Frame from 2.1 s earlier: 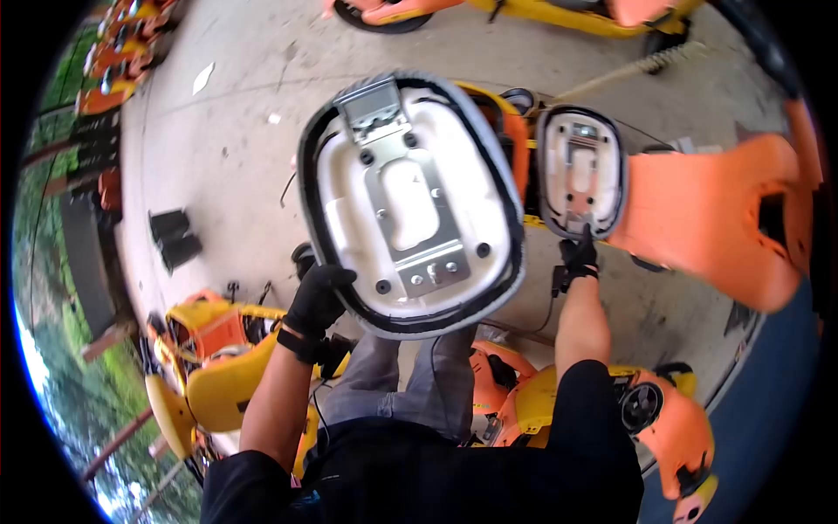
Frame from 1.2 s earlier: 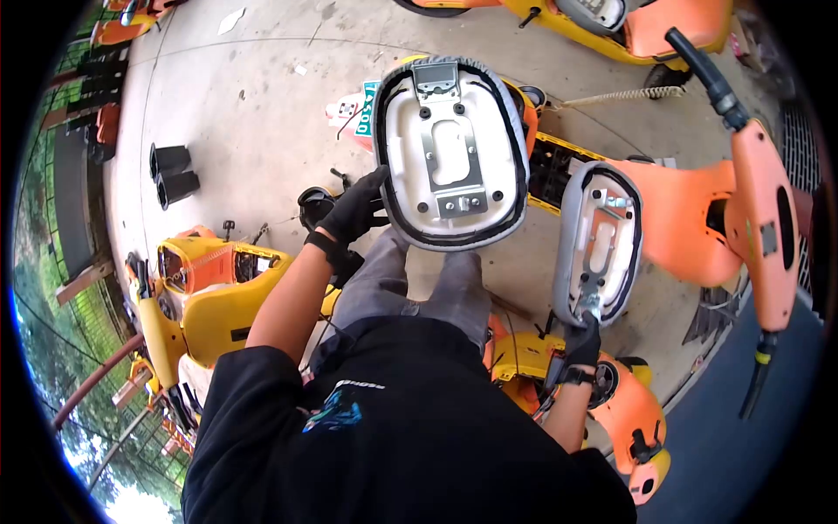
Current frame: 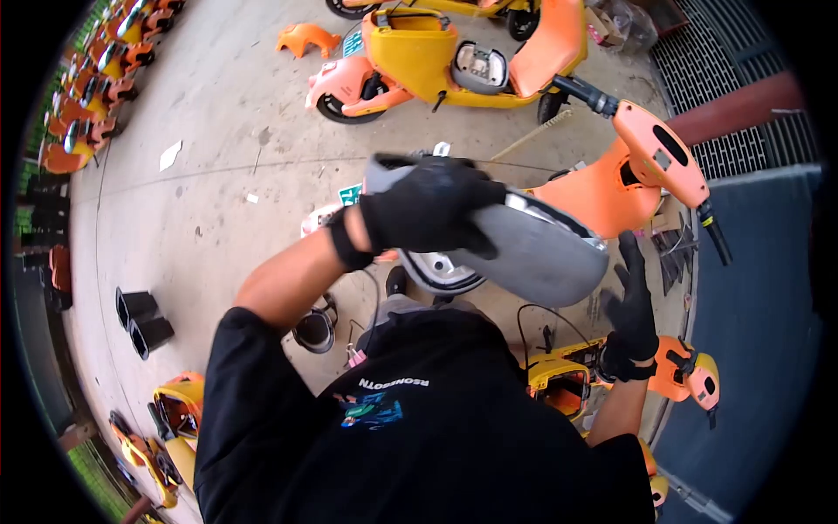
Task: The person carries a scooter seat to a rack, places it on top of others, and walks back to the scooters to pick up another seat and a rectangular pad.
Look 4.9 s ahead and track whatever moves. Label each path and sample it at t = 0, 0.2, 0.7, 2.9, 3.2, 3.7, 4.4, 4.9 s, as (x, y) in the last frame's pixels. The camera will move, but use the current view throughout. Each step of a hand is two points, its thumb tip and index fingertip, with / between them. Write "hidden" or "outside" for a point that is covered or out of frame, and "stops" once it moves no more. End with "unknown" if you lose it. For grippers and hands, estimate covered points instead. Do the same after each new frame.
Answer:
gray scooter seat: (504, 236) (504, 247) (493, 182) (451, 207) (445, 209) (532, 228) (555, 470) (545, 466)
left hand: (482, 246)/(496, 203) (453, 225)/(476, 172) (379, 150)/(408, 151) (391, 194)/(412, 201) (384, 188)/(411, 195) (489, 159)/(506, 189) (602, 405)/(587, 413) (597, 414)/(578, 418)
right hand: (599, 289)/(631, 235) (573, 321)/(580, 243) (605, 218)/(576, 194) (503, 200)/(505, 193) (497, 196)/(486, 201) (581, 285)/(560, 267) (522, 523)/(538, 510) (504, 520)/(513, 506)

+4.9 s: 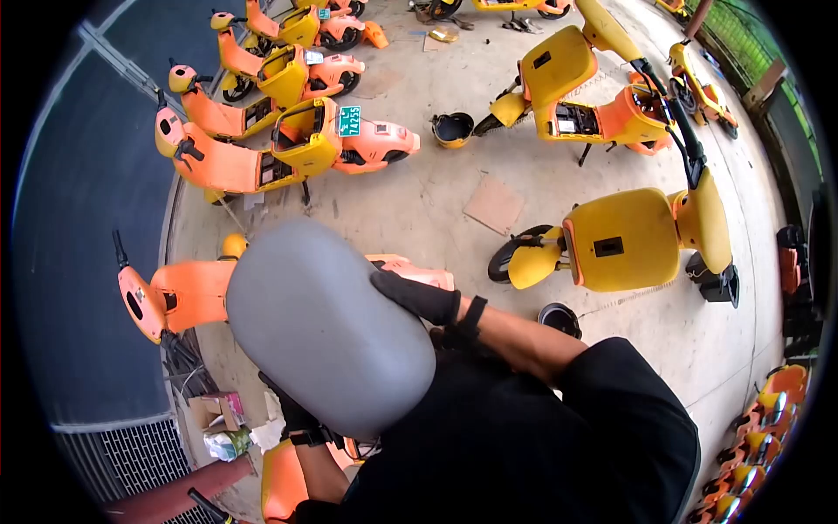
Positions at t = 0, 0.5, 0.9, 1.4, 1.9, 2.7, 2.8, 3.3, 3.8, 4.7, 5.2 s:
gray scooter seat: (330, 327) (335, 273) (356, 173) (382, 63) (370, 10) outside outside outside outside outside outside
left hand: (279, 370)/(296, 350) (272, 319)/(296, 297) (298, 218)/(318, 209) (326, 90)/(347, 94) (332, 18)/(337, 22) outside outside outside outside outside outside
right hand: (377, 278)/(364, 286) (379, 216)/(362, 234) (401, 127)/(388, 145) (425, 39)/(413, 50) outside/(400, 9) outside outside outside outside outside outside

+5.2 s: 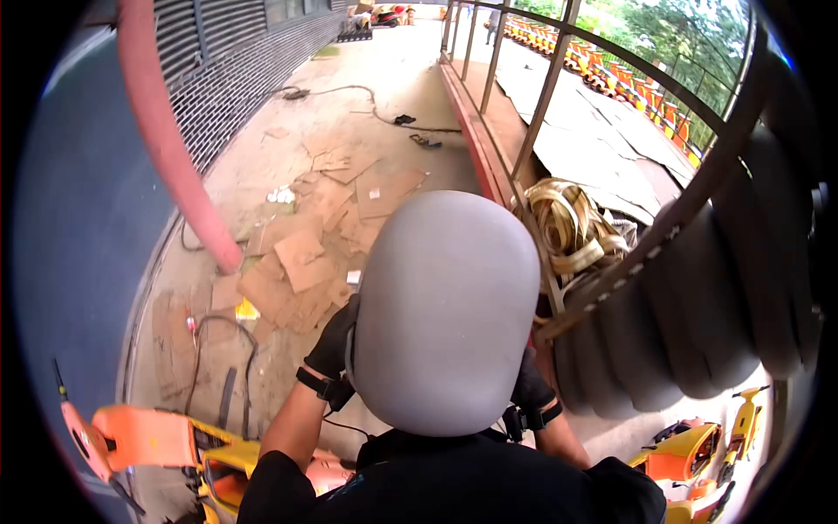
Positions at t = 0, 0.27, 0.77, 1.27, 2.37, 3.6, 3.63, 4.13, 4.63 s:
gray scooter seat: hidden hidden hidden (517, 192) (530, 197) (549, 151) (545, 152) (508, 138) (508, 144)
gray scooter seat: (445, 312) (505, 211) (580, 177) (566, 174) (569, 185) (579, 121) (575, 121) (533, 108) (526, 117)
left hand: (352, 293)/(380, 295) (441, 171)/(458, 186) (549, 130)/(550, 144) (552, 157)/(556, 171) (583, 155)/(581, 166) (563, 95)/(573, 108) (557, 97)/(567, 108) (510, 94)/(516, 105) (515, 111)/(513, 113)
right hand: (529, 338)/(492, 333) (543, 296)/(536, 285) (594, 285)/(583, 271) (594, 252)/(588, 240) (577, 263)/(589, 259) (609, 187)/(626, 171) (607, 184)/(623, 172) (580, 140)/(565, 139) (561, 138)/(564, 153)

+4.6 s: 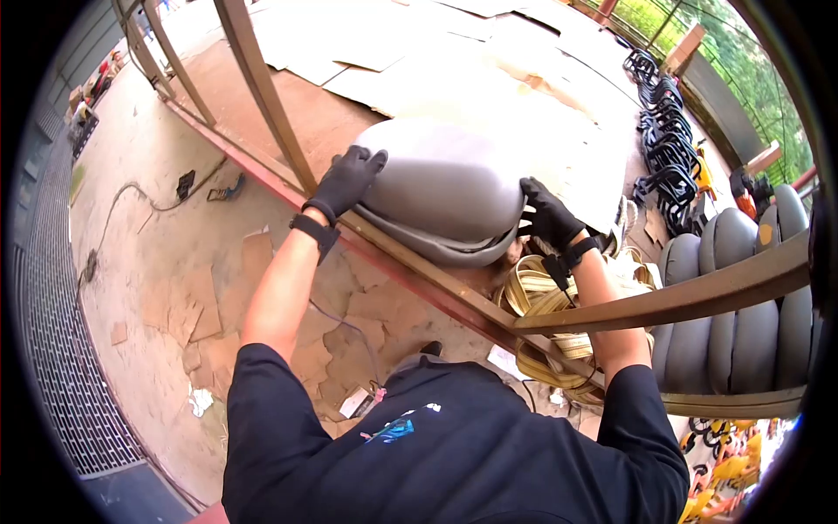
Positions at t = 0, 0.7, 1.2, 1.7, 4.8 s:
gray scooter seat: (439, 181) (433, 172) (435, 187) (546, 254) hidden
left hand: (385, 158)/(369, 151) (369, 159)/(353, 153) (373, 164)/(336, 146) (399, 351)/(394, 349) (718, 441)/(716, 441)
right hand: (527, 177)/(520, 178) (493, 221)/(491, 208) (515, 273)/(502, 249) (650, 402)/(646, 383) (678, 497)/(676, 498)

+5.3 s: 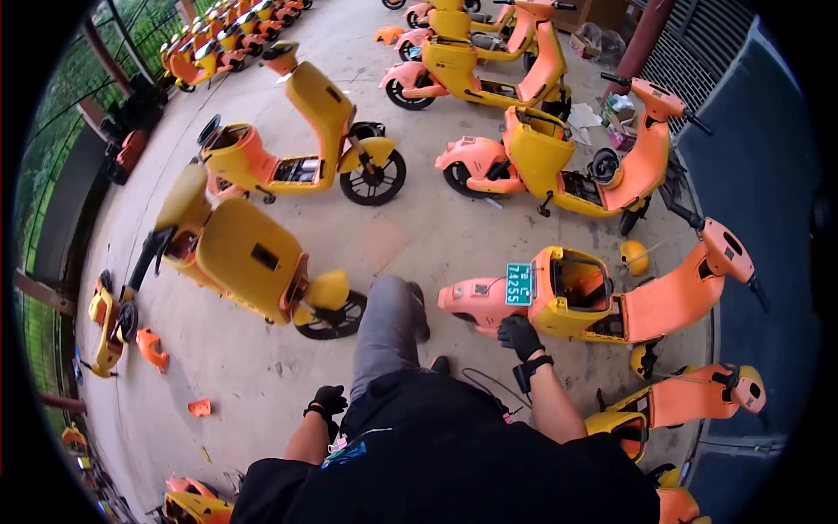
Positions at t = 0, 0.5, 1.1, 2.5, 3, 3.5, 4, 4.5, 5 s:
left hand: (342, 391)/(340, 394) (344, 223)/(340, 227) (343, 139)/(345, 144) (314, 57)/(310, 59) (325, 38)/(323, 40) (349, 15)/(348, 15) outside outside outside
right hand: (506, 317)/(505, 322) (478, 219)/(480, 226) (461, 118)/(458, 121) (389, 25)/(389, 27) (390, 16)/(391, 16) outside outside (475, 15)/(480, 19) (478, 34)/(483, 38)

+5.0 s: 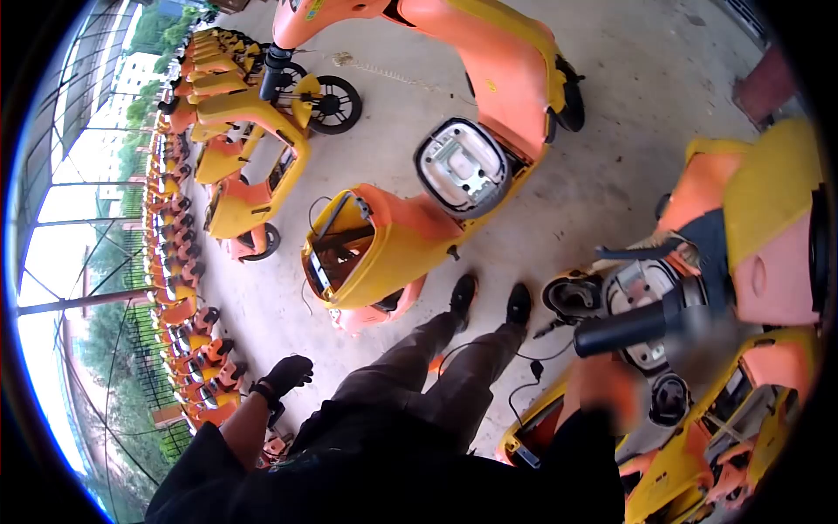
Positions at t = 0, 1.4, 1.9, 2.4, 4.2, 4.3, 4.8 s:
gray scooter seat: (644, 312) (594, 339) (455, 310) (427, 259) (460, 162) (459, 162) (467, 168)
gray scooter seat: (462, 166) (462, 166) (462, 166) (462, 166) (485, 133) (484, 132) (490, 139)
left hand: (307, 359)/(311, 363) (370, 327)/(374, 286) (334, 357)/(341, 330) (254, 239)/(265, 239) (402, 161)/(424, 175) (408, 165)/(424, 178) (431, 172)/(437, 175)
right hand: (588, 295)/(605, 288) (574, 398)/(556, 398) (435, 367)/(439, 367) (510, 250)/(515, 237) (512, 146)/(519, 150) (509, 138)/(511, 140) (507, 147)/(511, 151)

